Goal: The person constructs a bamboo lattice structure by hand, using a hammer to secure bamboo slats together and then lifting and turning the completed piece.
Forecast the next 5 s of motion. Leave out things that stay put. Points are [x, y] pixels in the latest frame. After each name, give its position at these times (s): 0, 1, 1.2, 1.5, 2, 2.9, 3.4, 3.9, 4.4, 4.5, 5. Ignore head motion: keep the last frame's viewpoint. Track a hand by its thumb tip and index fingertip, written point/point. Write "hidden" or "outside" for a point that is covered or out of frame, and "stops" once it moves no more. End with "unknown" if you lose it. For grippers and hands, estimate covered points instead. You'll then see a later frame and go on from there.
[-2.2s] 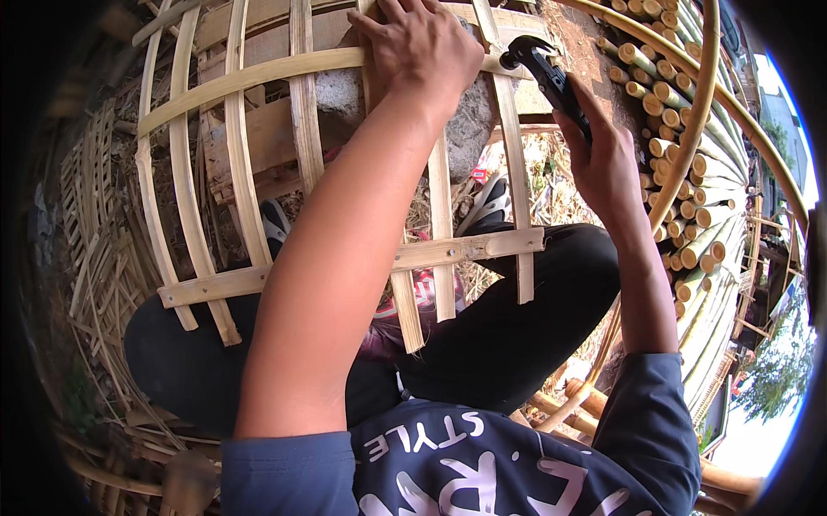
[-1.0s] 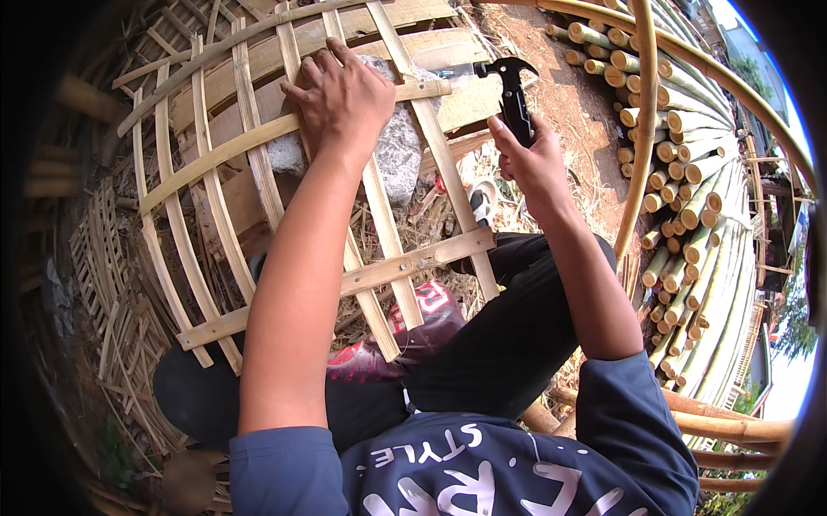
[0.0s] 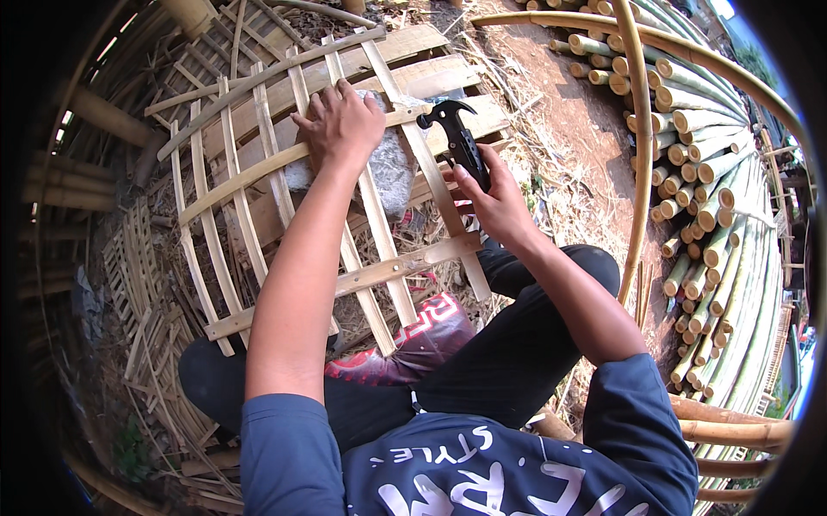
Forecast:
black claw hammer: [461, 139] [505, 111] [515, 130] [550, 148] [549, 140] [540, 142] stops
left hand: [367, 95]/[336, 81] [137, 250]/[147, 281] [129, 269]/[134, 262] [139, 268]/[136, 287] [157, 277]/[157, 282] [178, 264]/[178, 278] [163, 238]/[180, 259] [179, 234]/[185, 255] stops
right hand: [453, 169]/[457, 159] [492, 131]/[490, 129] [512, 126]/[507, 134] [544, 134]/[544, 143] [545, 129]/[548, 139] [537, 130]/[537, 139] stops

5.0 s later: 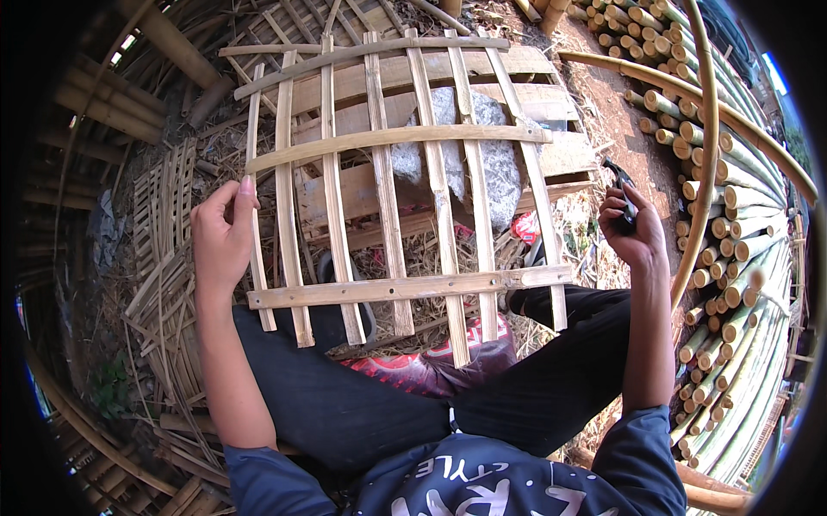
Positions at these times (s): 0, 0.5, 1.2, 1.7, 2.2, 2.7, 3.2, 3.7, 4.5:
black claw hammer: [624, 195] [622, 193] [622, 192] [622, 194] [621, 191] [621, 190] [628, 190] [626, 192] [560, 146]
left hand: [247, 182]/[250, 209] [249, 181]/[250, 208] [255, 178]/[250, 206] [254, 180]/[249, 207] [280, 185]/[266, 208] [470, 188]/[437, 124] [473, 185]/[446, 126] unknown
right hand: [624, 184]/[620, 188] [622, 183]/[619, 187] [621, 182]/[617, 188] [622, 182]/[618, 188] [621, 181]/[617, 187] [623, 179]/[618, 185] [629, 179]/[624, 186] [625, 179]/[621, 183] [561, 161]/[566, 138]

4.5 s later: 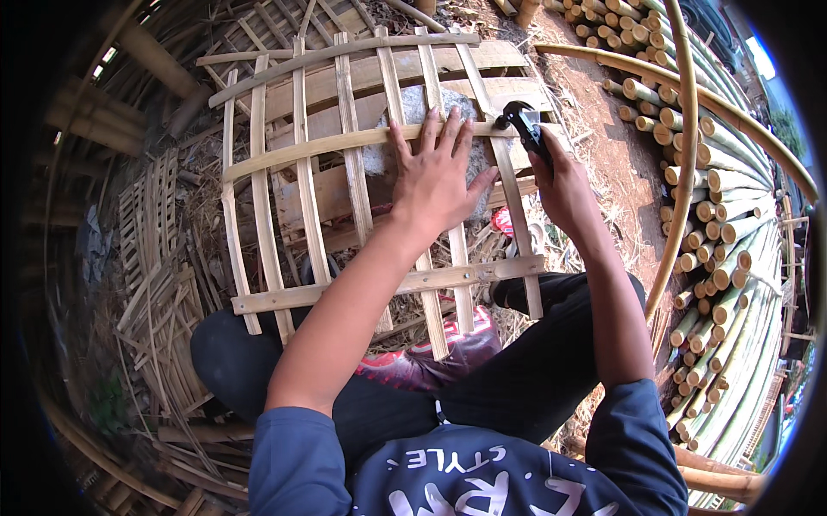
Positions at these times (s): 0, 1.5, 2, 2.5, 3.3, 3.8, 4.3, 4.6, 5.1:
bamboo slat lattice panel: [351, 139] [393, 127] [429, 132] [429, 119] [351, 134] stops
black claw hammer: [531, 135] [567, 143] [584, 129] [583, 131] [542, 173] [542, 177] [543, 181] [537, 180] [539, 174]
left hand: [495, 168]/[465, 118] [452, 170]/[413, 114] [422, 131]/[386, 85] [430, 126]/[391, 87] [468, 175]/[429, 124] unknown
right hand: [532, 151]/[537, 128] [515, 177]/[546, 155] [532, 165]/[554, 129] [528, 175]/[558, 131] [510, 217]/[531, 193] [508, 209]/[533, 199] [511, 209]/[530, 202] [505, 207]/[525, 200] [507, 208]/[526, 194]

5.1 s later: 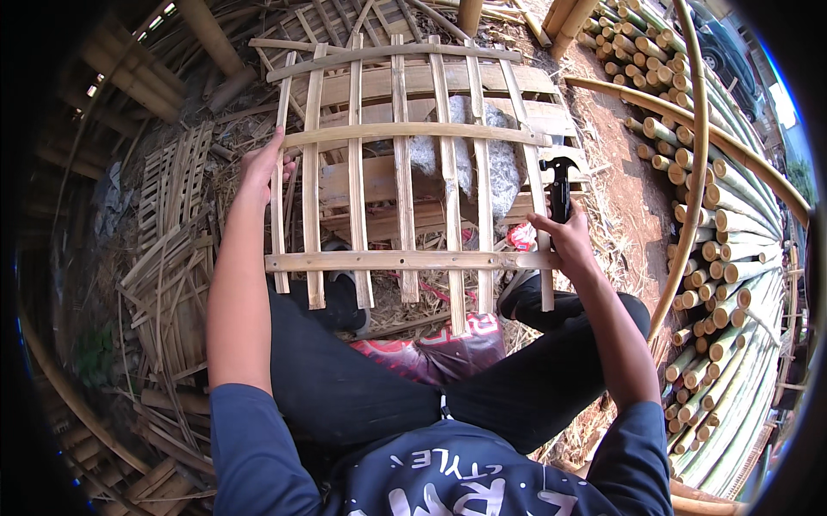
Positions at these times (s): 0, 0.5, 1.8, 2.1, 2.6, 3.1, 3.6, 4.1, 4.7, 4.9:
bamboo slat lattice panel: [401, 129] [402, 129] [403, 130] [405, 130] [405, 129] [402, 129] [403, 127] [415, 118] [536, 172] [548, 189]
black claw hammer: [561, 190] [560, 191] [560, 191] [563, 192] [560, 191] [558, 195] [571, 186] [590, 188] [653, 276] [664, 293]
left hand: [283, 127]/[287, 149] [304, 143]/[298, 138] [292, 129]/[292, 149] [291, 128]/[294, 146] [291, 126]/[295, 143] [285, 128]/[289, 144] [278, 126]/[284, 140] [280, 112]/[283, 126] [408, 108]/[401, 129] [426, 129]/[397, 152]
right hand: [529, 217]/[547, 207] [530, 216]/[545, 206] [537, 216]/[546, 206] [539, 215]/[549, 206] [536, 217]/[545, 209] [531, 215]/[542, 210] [532, 214]/[558, 200] [544, 210]/[573, 201] [619, 288]/[639, 283] [630, 306]/[652, 298]

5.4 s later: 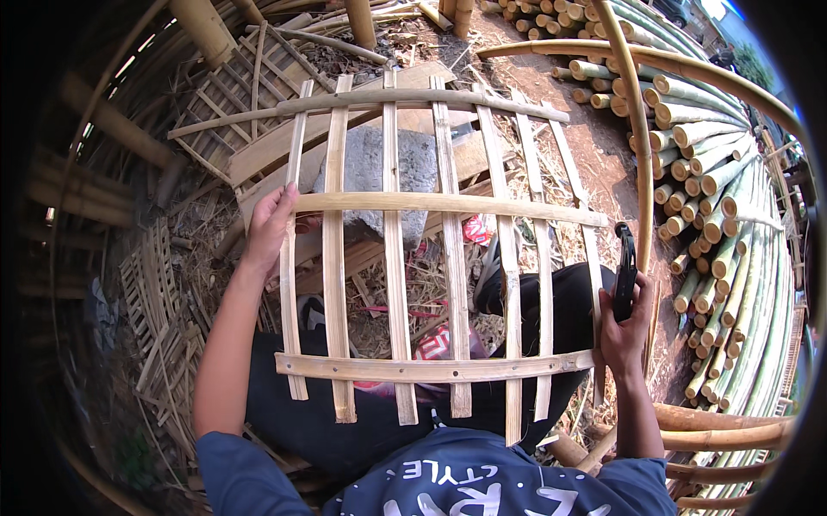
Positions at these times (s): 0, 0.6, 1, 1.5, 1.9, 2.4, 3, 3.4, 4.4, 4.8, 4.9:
bamboo slat lattice panel: [450, 204] [328, 284] [339, 311] [342, 328] stops
black claw hammer: [625, 271] [588, 297] [533, 175] [491, 142] [492, 141] hidden hidden hidden hidden hidden hidden
left hand: [290, 185]/[303, 199] [169, 316]/[178, 308] [173, 332]/[184, 325] [173, 339]/[184, 325] [173, 338]/[185, 323] [176, 336]/[186, 323] [175, 332]/[186, 321] [174, 334]/[186, 326] [176, 333]/[186, 321] stops
right hand: [603, 294]/[623, 273] [568, 316]/[581, 302] [541, 189]/[549, 178] [504, 157]/[519, 164] [497, 160]/[518, 163] [470, 127]/[470, 119] [456, 128]/[458, 128] [456, 125]/[460, 125] [461, 128]/[465, 123] [458, 125]/[458, 115] [461, 124]/[459, 113]

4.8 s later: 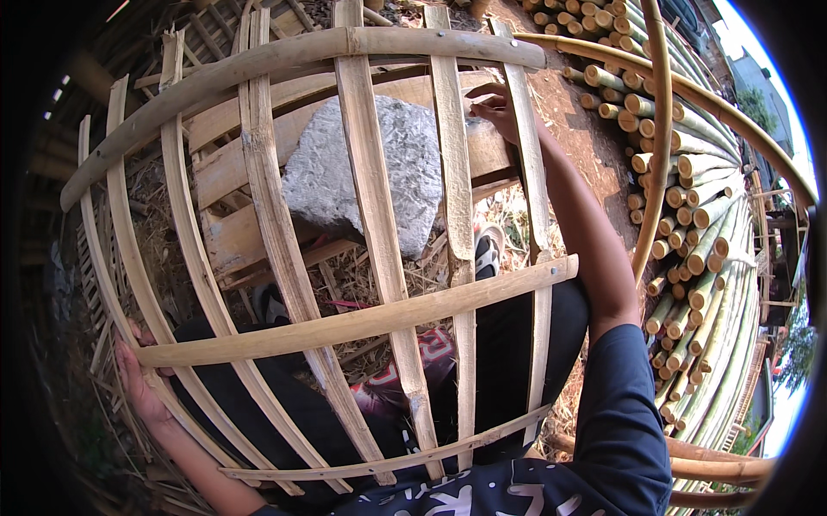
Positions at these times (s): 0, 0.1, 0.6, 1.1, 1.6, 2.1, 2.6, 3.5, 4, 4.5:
bamboo slat lattice panel: [313, 334] [312, 334] [324, 301] [376, 242] [407, 236] [406, 180] [401, 186] [406, 182] [412, 183] [434, 186]
left hand: [119, 344]/[129, 324] [117, 344]/[128, 325] [118, 322]/[131, 313] [152, 216]/[165, 216] [200, 191]/[212, 191] [234, 170]/[245, 177] [235, 177]/[246, 185] [233, 173]/[248, 176] [237, 173]/[249, 178] [257, 162]/[271, 168]
right hand: [470, 111]/[470, 101] [474, 112]/[473, 99] [536, 119]/[534, 112] [634, 221]/[628, 221] [612, 207]/[608, 205] [582, 136]/[578, 138] [546, 169]/[539, 166] [540, 180]/[533, 180] [549, 187]/[537, 185] [570, 199]/[567, 199]

